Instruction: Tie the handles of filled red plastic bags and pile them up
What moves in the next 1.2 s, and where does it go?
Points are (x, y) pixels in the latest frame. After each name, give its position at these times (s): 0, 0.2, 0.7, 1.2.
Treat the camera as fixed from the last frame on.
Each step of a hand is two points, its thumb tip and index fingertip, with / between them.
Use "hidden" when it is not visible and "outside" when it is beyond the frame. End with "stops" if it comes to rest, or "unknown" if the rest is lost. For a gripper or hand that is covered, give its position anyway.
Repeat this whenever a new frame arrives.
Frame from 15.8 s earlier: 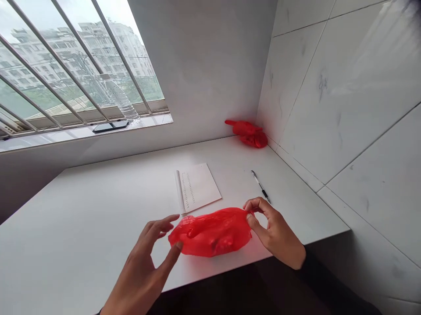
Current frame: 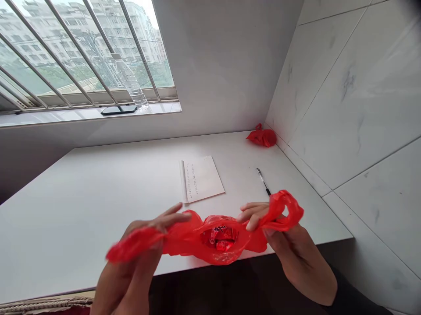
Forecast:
red plastic bag: (220, 240) (219, 253) (220, 258) (216, 248)
right hand: (264, 227)/(249, 232) (235, 233)/(234, 248) (223, 243)/(229, 246) (234, 230)/(231, 226)

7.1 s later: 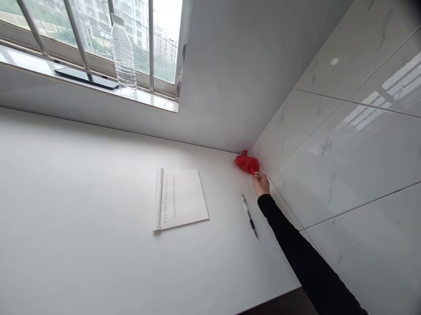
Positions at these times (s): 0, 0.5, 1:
red plastic bag: (247, 164) (250, 166) (212, 254)
right hand: (251, 173)/(252, 172) (256, 161)/(257, 157) (229, 260)/(217, 234)

